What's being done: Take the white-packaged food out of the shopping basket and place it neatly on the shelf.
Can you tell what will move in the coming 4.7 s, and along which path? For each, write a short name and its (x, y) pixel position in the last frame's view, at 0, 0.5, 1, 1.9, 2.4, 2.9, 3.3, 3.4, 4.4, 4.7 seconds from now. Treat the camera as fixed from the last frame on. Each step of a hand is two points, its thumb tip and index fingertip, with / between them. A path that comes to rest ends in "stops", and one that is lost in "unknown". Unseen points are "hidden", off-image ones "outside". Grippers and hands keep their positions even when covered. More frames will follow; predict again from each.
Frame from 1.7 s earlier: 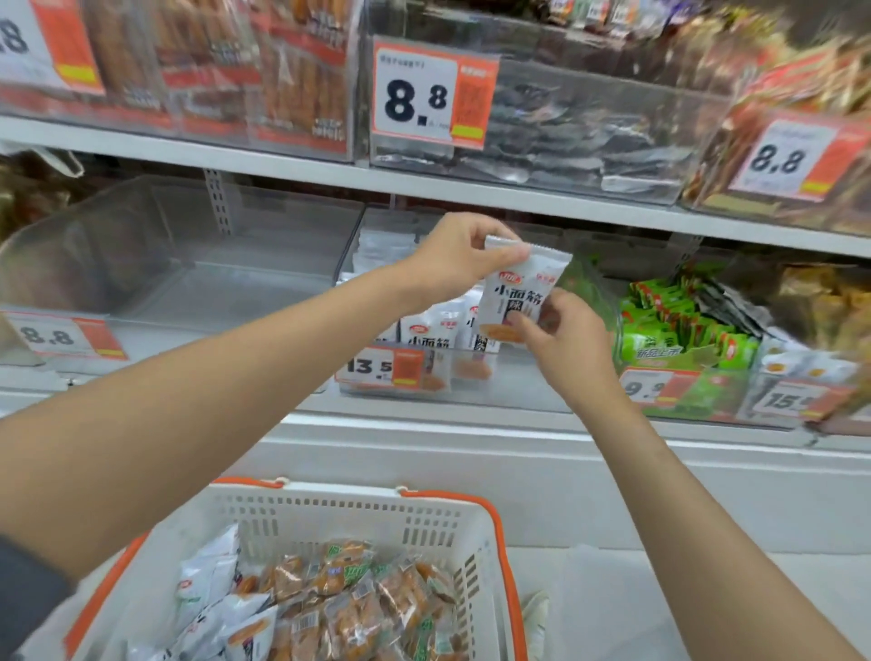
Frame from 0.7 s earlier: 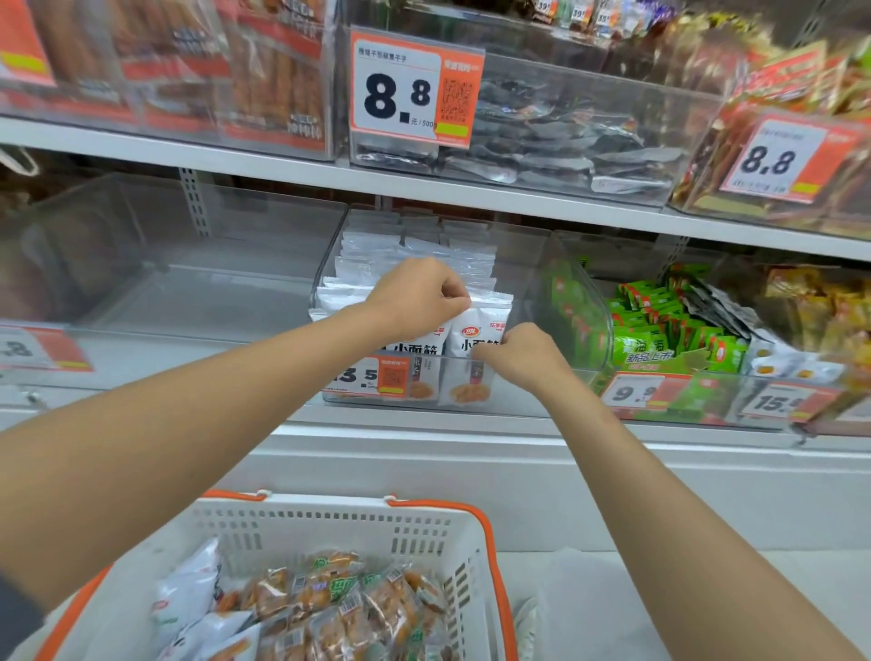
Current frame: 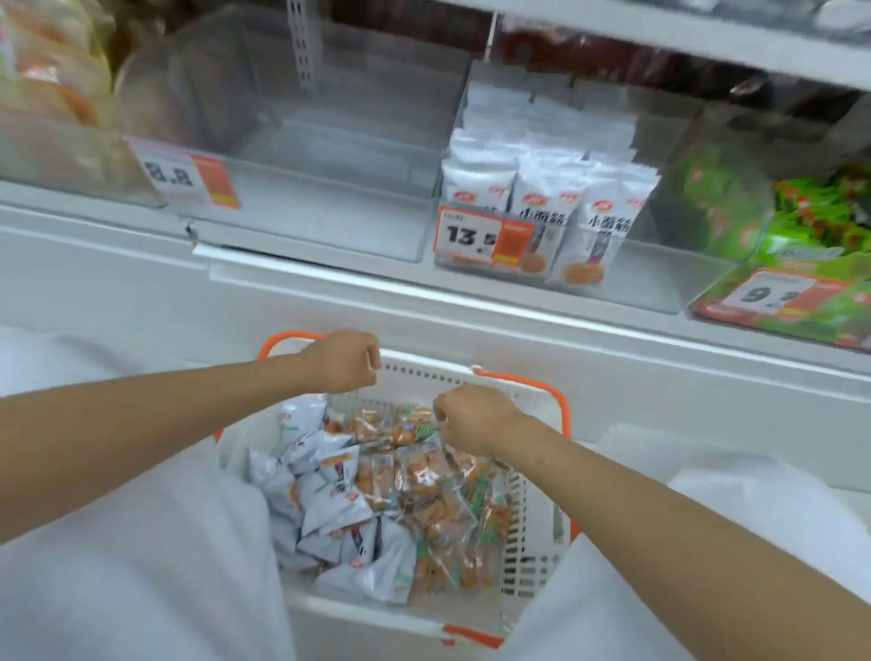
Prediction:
white snack packet: (313, 450) (321, 444) (365, 440) (443, 347) (680, 161) (638, 182) (616, 213) (610, 217) (595, 233) (592, 231)
left hand: (368, 377)/(375, 372) (318, 520)/(343, 461) (356, 455)/(364, 457) (436, 293)/(444, 303) (707, 77)/(713, 99) (642, 183)/(625, 167) (638, 193)/(603, 184) (628, 204)/(603, 189) (613, 215)/(599, 130) (611, 214)/(601, 130)
right hand: (451, 424)/(447, 422) (451, 483)/(446, 484) (445, 466)/(440, 442) (422, 378)/(429, 370) (618, 218)/(653, 184) (627, 210)/(624, 205) (619, 217)/(622, 243) (615, 224)/(613, 248) (615, 143)/(572, 226) (614, 147)/(566, 219)

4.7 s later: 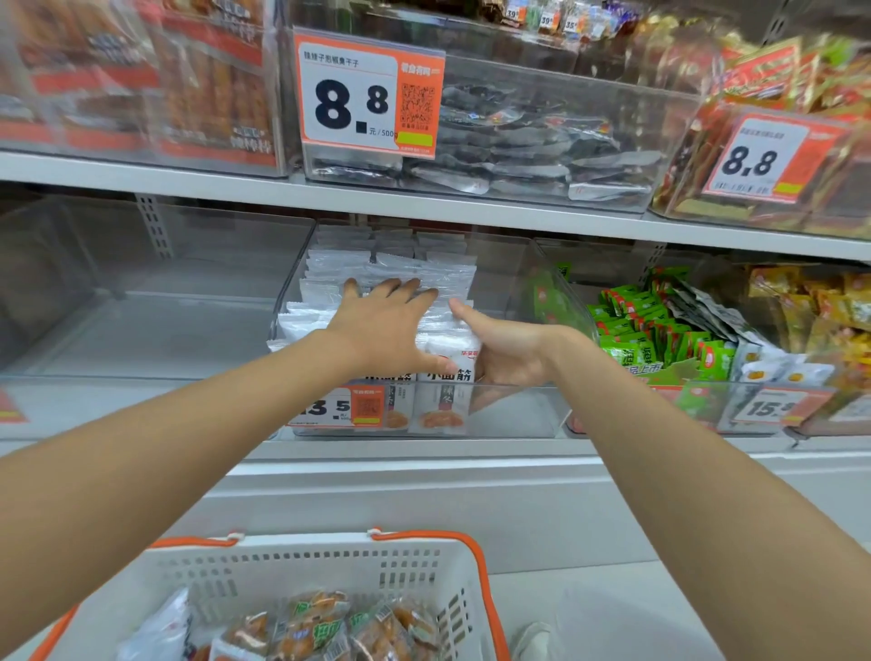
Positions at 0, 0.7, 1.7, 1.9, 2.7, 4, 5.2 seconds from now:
white snack packet: outside outside outside (236, 655) (270, 594) (553, 301) (483, 280)
left hand: (458, 363)/(436, 283) (277, 457)/(262, 460) (208, 660)/outside (231, 593)/(224, 619) (250, 541)/(241, 556) (440, 287)/(448, 280) (466, 280)/(449, 259)
right hand: (448, 300)/(427, 364) (320, 464)/(328, 478) outside outside/(265, 603) (282, 584)/(296, 581) (555, 316)/(553, 299) (495, 282)/(490, 291)

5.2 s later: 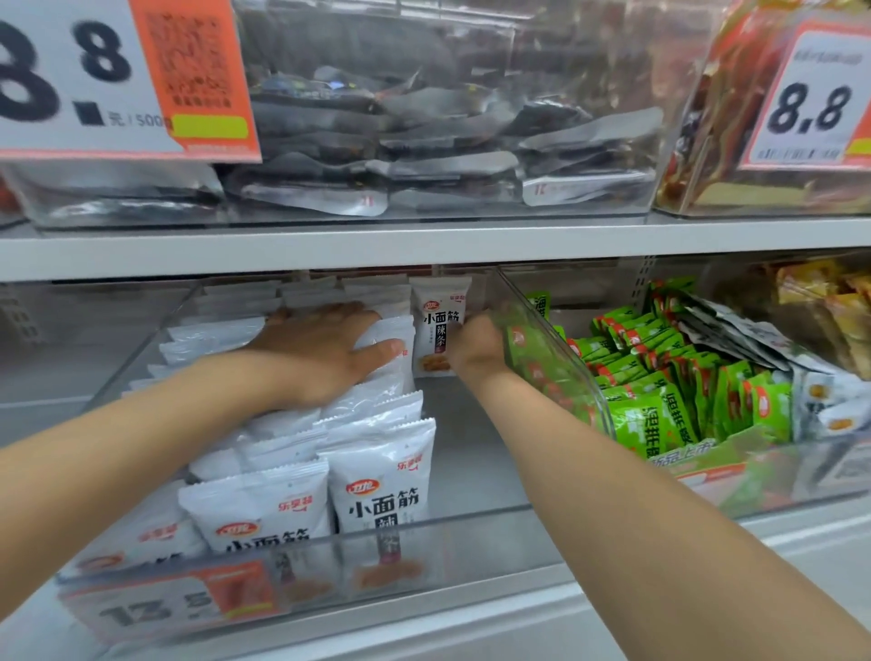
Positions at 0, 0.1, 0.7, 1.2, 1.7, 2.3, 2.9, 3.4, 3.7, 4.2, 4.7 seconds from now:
white snack packet: outside outside outside outside outside outside outside outside outside outside (398, 515)
left hand: (401, 339)/(384, 308) (399, 339)/(384, 308) (381, 331)/(366, 292) (381, 315)/(370, 299) (191, 620)/(154, 650) outside outside outside outside outside (260, 428)/(303, 459)
right hand: (455, 326)/(452, 338) (453, 330)/(457, 340) (404, 304)/(365, 365) (429, 346)/(385, 395) (373, 528)/(370, 482) outside outside outside outside outside (380, 620)/(383, 552)

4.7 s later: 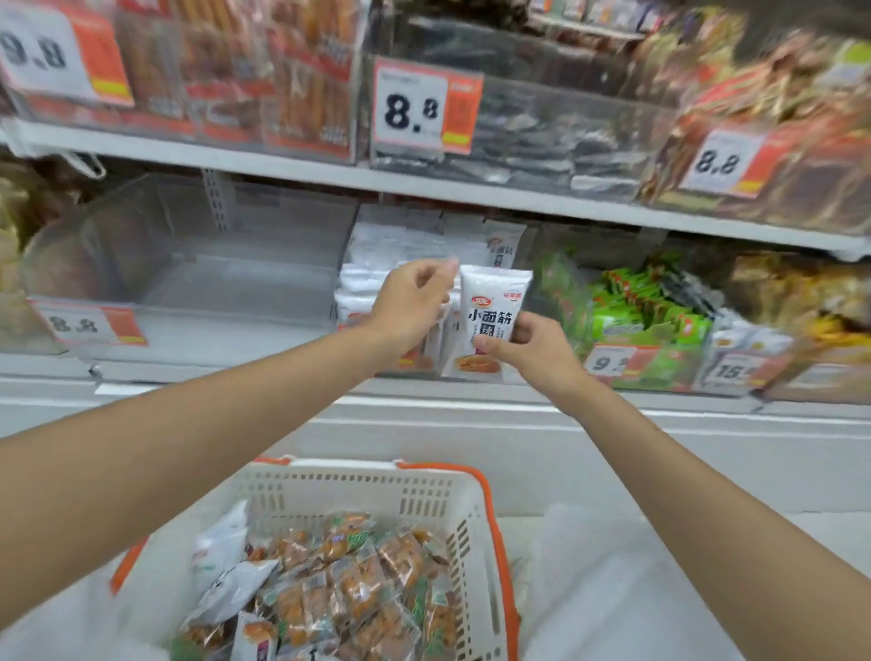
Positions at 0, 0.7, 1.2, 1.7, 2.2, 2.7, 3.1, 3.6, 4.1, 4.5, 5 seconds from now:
white snack packet: (486, 322) (506, 275) (493, 265) (493, 264) (496, 249) stops
white snack packet: (231, 590) (231, 590) (231, 590) (231, 590) (231, 590) (231, 590) (246, 580) (303, 518) (336, 462) (325, 457) (359, 418)
left hand: (457, 262)/(461, 282) (478, 256)/(468, 236) (477, 256)/(470, 236) (477, 256)/(470, 234) (461, 257)/(460, 258) (311, 451)/(305, 454) (231, 614)/(223, 595) (280, 504)/(293, 495) (340, 418)/(331, 438) (318, 409)/(311, 420) (348, 379)/(348, 388)
right hand: (478, 350)/(479, 332) (497, 282)/(505, 284) (493, 283)/(495, 272) (492, 290)/(493, 290) (506, 276)/(505, 278) (348, 474)/(348, 473) (339, 590)/(343, 587) (310, 589)/(313, 497) (302, 466)/(319, 441) (312, 483)/(308, 472) (356, 453)/(359, 434)

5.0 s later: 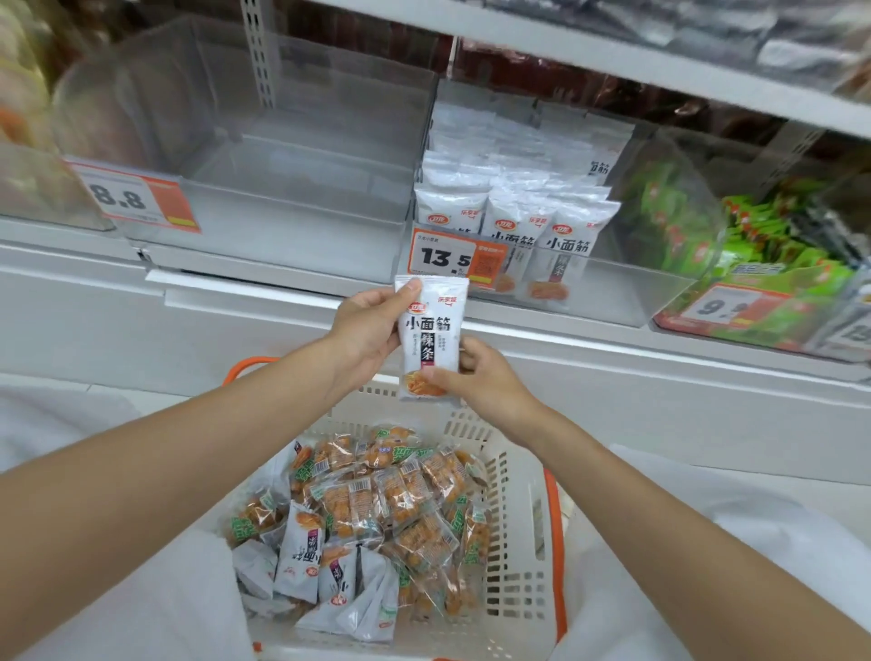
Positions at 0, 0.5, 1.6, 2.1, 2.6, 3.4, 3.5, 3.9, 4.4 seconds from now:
white snack packet: (430, 337) (689, 183) (582, 189) (604, 167) stops
white snack packet: (272, 473) (272, 473) (272, 473) (272, 473) (272, 473) (305, 453) (332, 427) (367, 390) (414, 367)
left hand: (422, 292)/(420, 302) (594, 153)/(602, 148) (585, 162)/(573, 131) (583, 152)/(578, 151) (389, 375)/(385, 372) (293, 436)/(300, 437) (317, 409)/(326, 397) (373, 330)/(364, 343) (409, 323)/(411, 328)
right hand: (425, 373)/(426, 354) (655, 239)/(668, 207) (556, 217)/(562, 209) (640, 187)/(640, 174) (441, 390)/(428, 387) (410, 476)/(401, 468) (383, 483)/(382, 438) (366, 402)/(373, 408) (417, 389)/(406, 379)

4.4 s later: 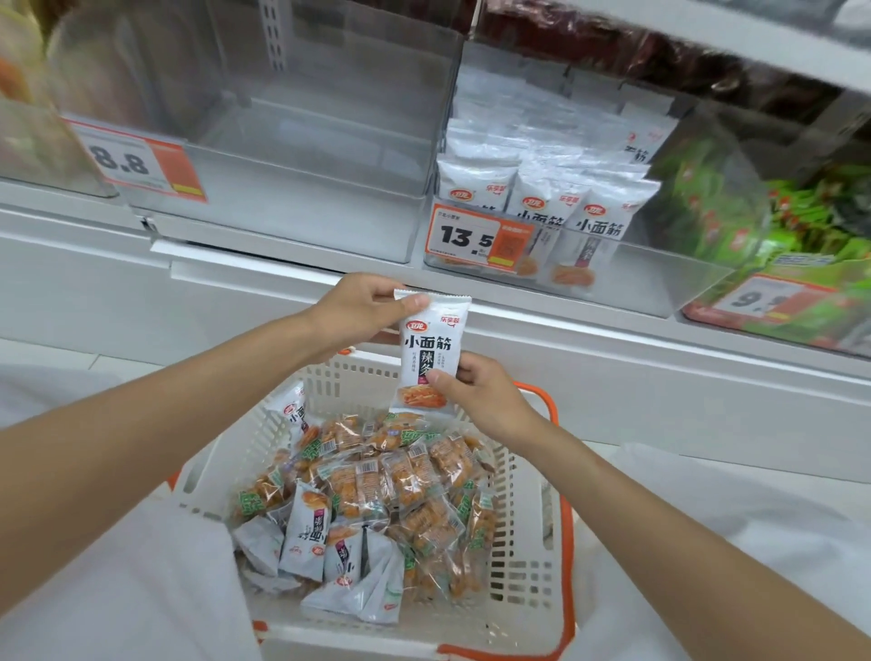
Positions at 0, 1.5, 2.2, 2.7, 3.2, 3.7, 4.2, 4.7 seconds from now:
white snack packet: (430, 352) (615, 174) (649, 156) stops
white snack packet: (290, 409) (290, 409) (290, 409) (290, 409) (298, 411) (311, 433) (403, 382) (410, 354)
left hand: (425, 305)/(427, 310) (626, 152)/(613, 131) (623, 131)/(611, 145) (364, 352)/(360, 361) (302, 437)/(295, 418) (297, 429)/(300, 428) (377, 371)/(371, 360) (401, 311)/(408, 321)
right hand: (431, 374)/(420, 363) (591, 211)/(603, 201) (691, 186)/(693, 163) (436, 407)/(429, 393) (421, 447)/(412, 451) (421, 444)/(410, 439) (394, 435)/(411, 400) (384, 374)/(395, 381)

